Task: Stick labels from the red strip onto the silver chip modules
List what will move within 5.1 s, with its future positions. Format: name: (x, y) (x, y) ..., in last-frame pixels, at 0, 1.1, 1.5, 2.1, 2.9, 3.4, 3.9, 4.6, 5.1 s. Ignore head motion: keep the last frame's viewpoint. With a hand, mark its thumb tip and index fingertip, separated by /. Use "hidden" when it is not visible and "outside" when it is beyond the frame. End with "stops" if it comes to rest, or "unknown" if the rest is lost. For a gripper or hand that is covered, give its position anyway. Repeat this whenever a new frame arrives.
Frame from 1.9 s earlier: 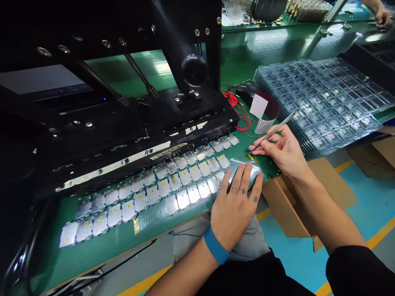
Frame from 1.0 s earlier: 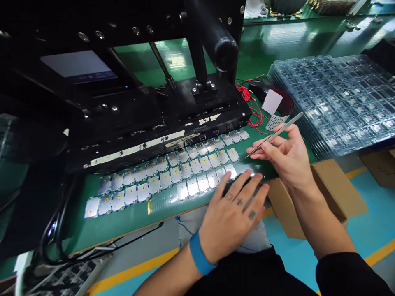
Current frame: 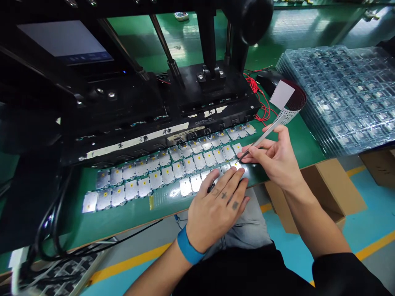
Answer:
metal tweezers: (262, 139) (262, 138) (281, 139) (300, 125) (298, 125) (298, 126) (296, 127) (253, 142) (254, 141)
left hand: (246, 195)/(247, 179) (246, 195)/(248, 180) (246, 194)/(247, 180) (274, 194)/(274, 171) (273, 192)/(273, 169) (273, 192)/(274, 169) (275, 195)/(278, 176) (234, 195)/(236, 179) (234, 195)/(236, 179)
right hand: (247, 147)/(263, 133) (247, 148)/(263, 135) (271, 143)/(287, 130) (278, 132)/(293, 125) (273, 135)/(289, 129) (276, 132)/(292, 127) (276, 132)/(292, 126) (232, 149)/(253, 141) (232, 149)/(253, 141)

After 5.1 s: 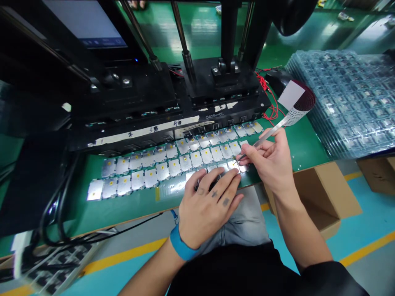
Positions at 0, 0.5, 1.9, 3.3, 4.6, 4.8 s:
metal tweezers: (262, 139) (262, 139) (306, 131) (309, 132) stops
left hand: (238, 191)/(242, 176) (238, 190)/(241, 176) (279, 188)/(273, 167) stops
right hand: (241, 145)/(260, 139) (241, 146)/(260, 140) (281, 137)/(297, 130) (282, 136)/(299, 131) stops

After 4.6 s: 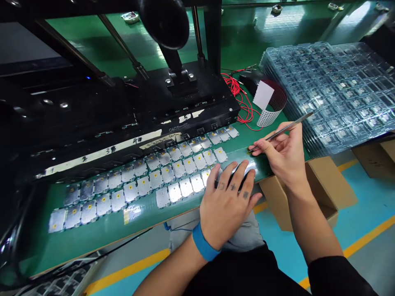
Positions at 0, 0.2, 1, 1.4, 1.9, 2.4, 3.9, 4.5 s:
metal tweezers: (281, 132) (282, 131) (237, 146) (222, 148) (221, 149) (221, 149) (279, 124) (280, 124)
left hand: (258, 191)/(254, 171) (259, 190)/(254, 171) (207, 210)/(208, 193) (211, 209)/(206, 188) (211, 207)/(206, 188) (210, 208)/(205, 188) (269, 194)/(259, 166) (270, 194)/(260, 166)
right hand: (255, 140)/(274, 133) (257, 139)/(275, 131) (207, 156)/(239, 144) (197, 159)/(224, 146) (198, 158)/(225, 146) (196, 160)/(224, 148) (257, 132)/(269, 128) (256, 135)/(271, 129)

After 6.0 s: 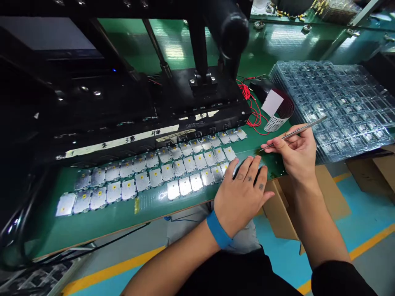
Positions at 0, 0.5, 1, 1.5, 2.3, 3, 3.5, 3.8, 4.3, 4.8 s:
metal tweezers: (292, 134) (276, 142) (224, 150) (223, 151) (222, 152) (277, 159) (286, 130) stops
left hand: (272, 192)/(266, 167) (232, 214)/(242, 203) (201, 202)/(205, 190) (201, 201)/(203, 190) (200, 200)/(202, 189) (195, 208)/(202, 193) (268, 202)/(267, 174) stops
right hand: (271, 139)/(288, 134) (247, 146)/(270, 141) (202, 160)/(222, 151) (200, 160)/(221, 152) (197, 163)/(220, 154) (240, 164)/(268, 150) (266, 136)/(276, 133) stops

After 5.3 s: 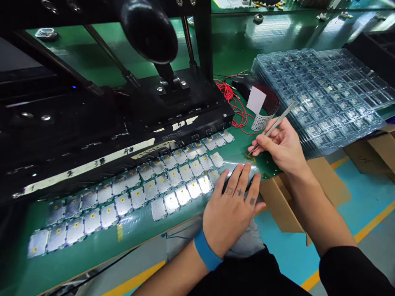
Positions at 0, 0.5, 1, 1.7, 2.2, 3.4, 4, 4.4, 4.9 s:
metal tweezers: (272, 128) (272, 128) (215, 159) (189, 162) (187, 163) (245, 176) (272, 128) stops
left hand: (264, 202)/(259, 174) (264, 202)/(259, 173) (178, 226)/(186, 214) (180, 219)/(180, 205) (179, 218)/(180, 204) (174, 220)/(179, 207) (265, 200)/(259, 175) stops
right hand: (254, 137)/(267, 130) (255, 135)/(267, 129) (185, 170)/(216, 154) (165, 177)/(188, 162) (163, 176)/(189, 161) (199, 185)/(221, 163) (251, 141)/(261, 135) stops

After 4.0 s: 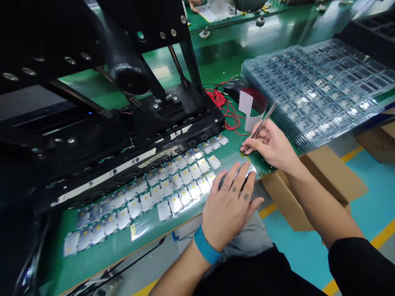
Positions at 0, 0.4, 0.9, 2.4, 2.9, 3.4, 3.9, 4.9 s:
metal tweezers: (260, 127) (260, 128) (260, 128) (261, 128) (184, 169) (178, 171) (176, 172) (176, 174)
left hand: (263, 197)/(255, 172) (264, 197)/(253, 173) (264, 197)/(254, 172) (265, 196)/(260, 175) (168, 223)/(170, 213) stops
right hand: (241, 142)/(252, 135) (242, 143)/(251, 136) (242, 142)/(251, 136) (247, 139)/(260, 130) (157, 188)/(182, 172) (157, 187)/(182, 171) (155, 189)/(180, 173) (152, 196)/(179, 175)

